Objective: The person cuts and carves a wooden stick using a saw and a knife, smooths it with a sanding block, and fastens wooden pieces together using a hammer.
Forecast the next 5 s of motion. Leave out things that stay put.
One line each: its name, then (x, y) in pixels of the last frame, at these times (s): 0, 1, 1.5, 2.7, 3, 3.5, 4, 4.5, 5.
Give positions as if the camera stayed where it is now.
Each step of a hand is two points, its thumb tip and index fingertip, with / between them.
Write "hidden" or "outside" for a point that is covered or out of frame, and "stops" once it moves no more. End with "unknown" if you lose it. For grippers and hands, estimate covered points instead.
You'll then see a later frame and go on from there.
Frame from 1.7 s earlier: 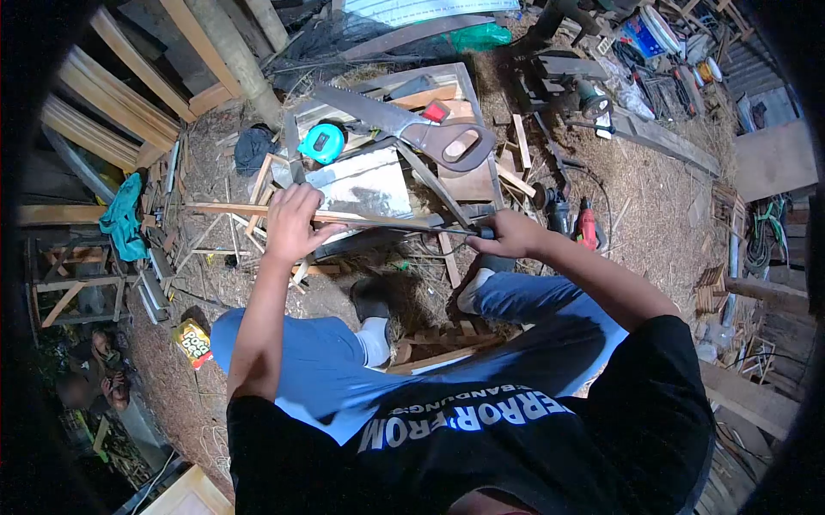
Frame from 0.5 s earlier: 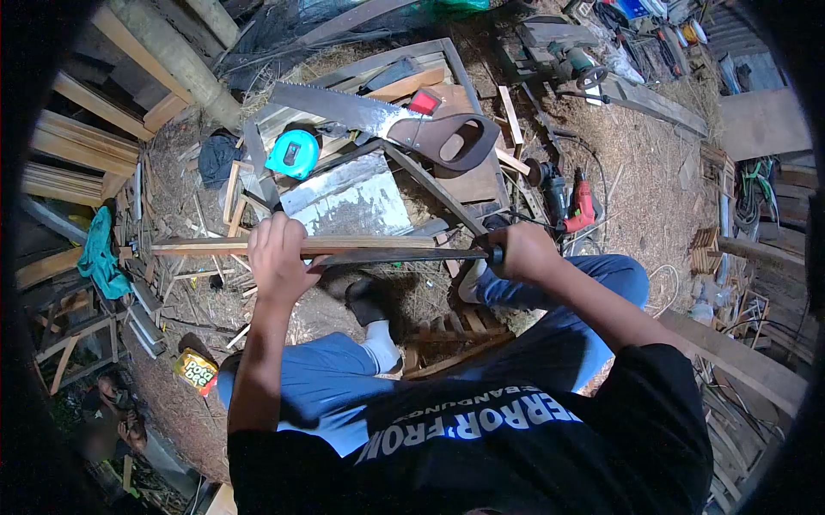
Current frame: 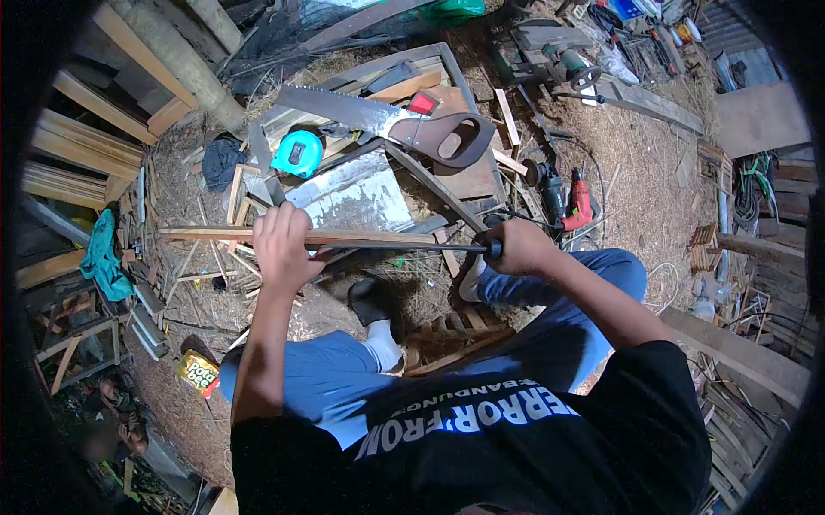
machete with black handle: (409, 246) (413, 205) (419, 199) (440, 184) (601, 143) (366, 182) (354, 173) stops
long wooden stick: (307, 237) (308, 221) (316, 216) (302, 211) (281, 217) (233, 219) (271, 253) (354, 238) (336, 275)
left hand: (319, 249)/(305, 229) (332, 244)/(307, 224) (341, 246)/(305, 222) (325, 245)/(286, 235) (299, 250)/(266, 244) (233, 282)/(215, 272) (277, 312)/(254, 291) (393, 303)/(343, 287) (394, 321)/(348, 313)
right hand: (494, 260)/(493, 250) (478, 253)/(474, 240) (481, 269)/(491, 265) (500, 234)/(498, 295) (597, 178)/(561, 227) (415, 233)/(440, 214) (420, 160)/(406, 169) (559, 221)/(541, 208) (493, 311)/(495, 268)

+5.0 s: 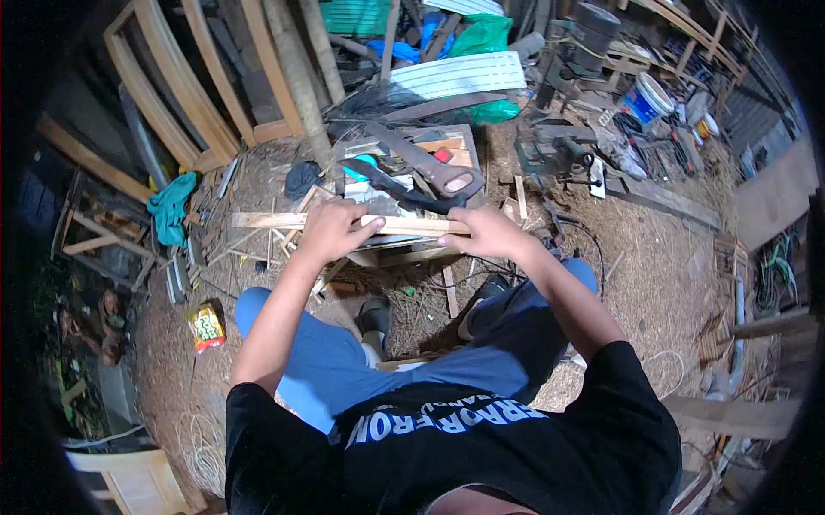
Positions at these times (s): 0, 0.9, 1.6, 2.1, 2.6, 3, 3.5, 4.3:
long wooden stick: (358, 224) (270, 293) (258, 299) (253, 309) (247, 321) (237, 321) (237, 321) hidden
left hand: (380, 225)/(357, 223) (256, 290)/(249, 290) (245, 333)/(241, 334) (233, 326)/(233, 328) (236, 337)/(238, 337) (237, 294)/(239, 288) (323, 219)/(325, 204) (479, 188)/(486, 171)
right hand: (442, 242)/(452, 227) (320, 286)/(318, 289) (284, 299)/(286, 300) (268, 309)/(272, 307) (266, 323)/(261, 319) (280, 290)/(276, 285) (408, 218)/(404, 209) (522, 235)/(525, 229)

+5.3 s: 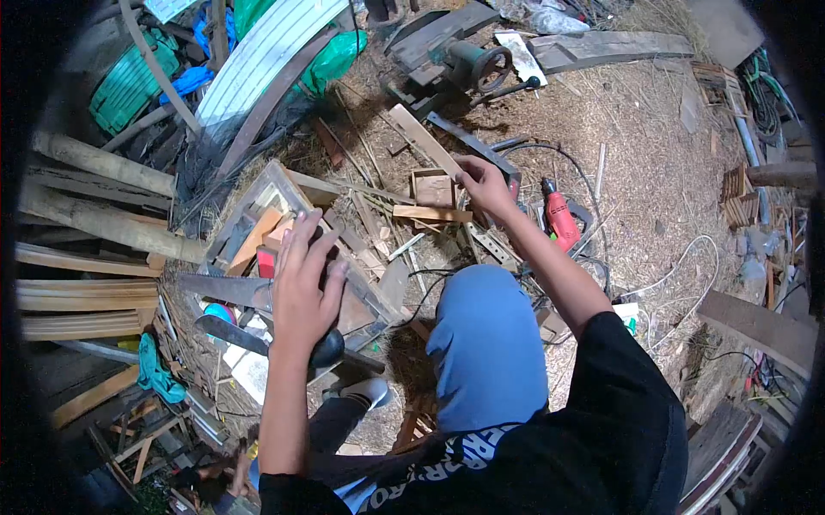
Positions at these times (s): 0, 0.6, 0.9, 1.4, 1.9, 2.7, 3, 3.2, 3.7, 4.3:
machete with black handle: (254, 342) (254, 342) (254, 342) (254, 342) (267, 336) (231, 386) (240, 418) (267, 415) (272, 421) (268, 428)
short pale wooden slat: (425, 142) (401, 160) (376, 171) (302, 216) (211, 390) (233, 485) (262, 483) (273, 478) (287, 476) (276, 475)
left hand: (340, 265)/(333, 233) (376, 152)/(371, 145) (349, 175)/(341, 168) (254, 268)/(239, 266) (170, 409)/(174, 396) (212, 484)/(225, 483) (251, 486)/(249, 476) (275, 485)/(275, 477) (288, 477)/(286, 474) (284, 479)/(280, 478)
right hand: (457, 173)/(451, 160) (459, 190)/(463, 169) (450, 211)/(449, 199) (413, 202)/(406, 186) (320, 389)/(302, 366) (259, 440)/(258, 422) (266, 456)/(264, 442) (288, 432)/(276, 422) (283, 426)/(272, 421) (277, 425)/(267, 427)

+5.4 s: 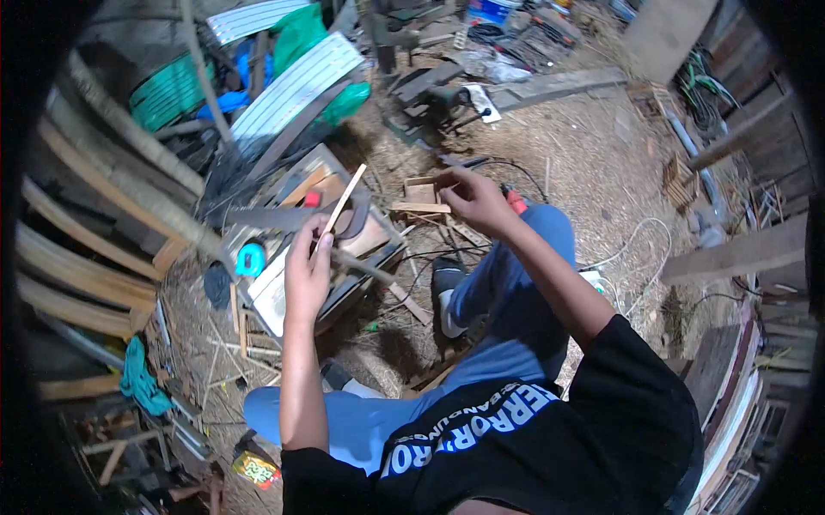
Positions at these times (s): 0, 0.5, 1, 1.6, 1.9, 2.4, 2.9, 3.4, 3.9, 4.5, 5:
short pale wooden slat: (340, 206) (426, 148) (416, 152) (462, 94) (557, 115) (615, 165) (601, 169) (452, 160) (262, 240) (235, 300) (237, 312)
short orange-brown wooden slat: (420, 207) (420, 207) (416, 205) (539, 148) (605, 141) (636, 195) (621, 195) (519, 137) (319, 174) (289, 184) (293, 188)
left hand: (328, 236)/(325, 221) (406, 163)/(409, 155) (403, 162)/(402, 153) (450, 111)/(455, 109) (552, 121)/(559, 122) (618, 175)/(614, 165) (603, 180)/(600, 162) (446, 165)/(446, 151) (260, 226)/(265, 212) (231, 296)/(238, 285) (228, 311)/(233, 289)
right hand: (443, 192)/(438, 182) (486, 168)/(482, 162) (444, 212)/(441, 205) (545, 180)/(539, 176) (594, 196)/(601, 184) (628, 256)/(642, 243) (618, 254)/(632, 242) (546, 203)/(549, 184) (357, 186)/(354, 172) (321, 192)/(314, 181) (282, 246)/(281, 244)

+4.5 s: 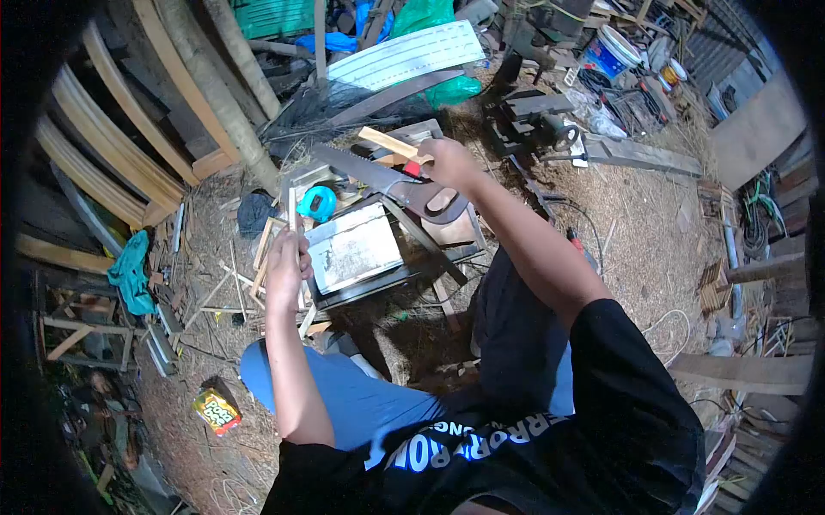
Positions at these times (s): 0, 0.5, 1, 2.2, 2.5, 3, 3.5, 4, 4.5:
short pale wooden slat: (294, 238) (293, 253) (287, 255) (335, 282) (333, 277) (332, 275) (332, 273) (332, 272) (312, 275)
small thin-bladed knife: hidden hidden hidden (352, 266) (348, 282) (342, 280) (337, 276) (339, 272) (332, 264)
left hand: (293, 233)/(303, 224) (284, 247)/(297, 226) (286, 267)/(274, 240) (336, 297)/(344, 296) (335, 299)/(347, 302) (329, 300)/(341, 304) (330, 300)/(341, 303) (331, 299)/(342, 302) (311, 298)/(304, 281)
right hand: (425, 166)/(422, 153) (365, 203)/(363, 201) (362, 204)/(361, 201) (385, 276)/(384, 266) (378, 290)/(377, 278) (370, 285)/(370, 274) (363, 279)/(367, 271) stops

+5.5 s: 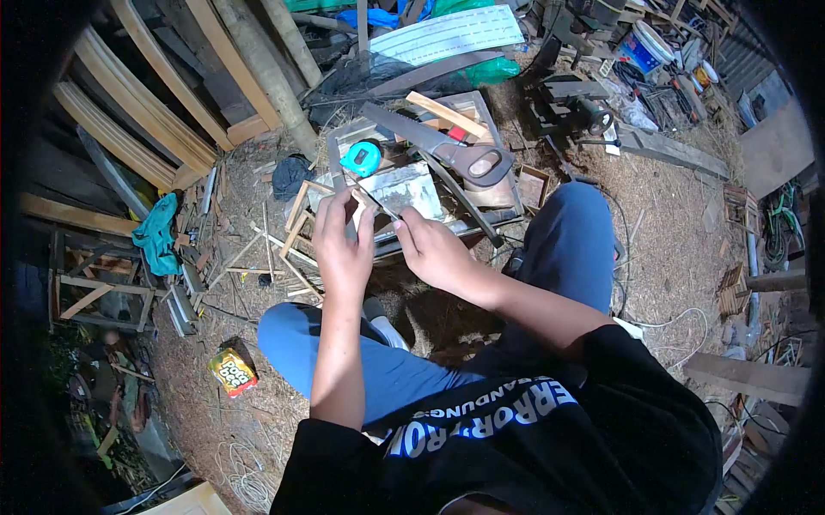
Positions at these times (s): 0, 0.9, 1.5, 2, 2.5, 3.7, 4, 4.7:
short pale wooden slat: (361, 203) (377, 205) (379, 206) (377, 207) (378, 207) (377, 209) (370, 209) (383, 208)
small thin-bladed knife: (380, 205) (385, 217) (385, 219) (394, 222) (398, 220) (400, 215) (428, 204) (371, 212)
left hand: (366, 209)/(351, 191) (366, 215)/(351, 200) (368, 216)/(352, 202) (367, 217)/(352, 203) (370, 218)/(353, 206) (369, 219)/(353, 206) (348, 222)/(335, 221) (358, 227)/(355, 222)
right hand: (398, 226)/(407, 225) (395, 236)/(409, 233) (401, 235)/(413, 230) (406, 238)/(416, 234) (404, 234)/(417, 231) (419, 239)/(427, 237) (427, 211)/(436, 215) (397, 232)/(404, 225)

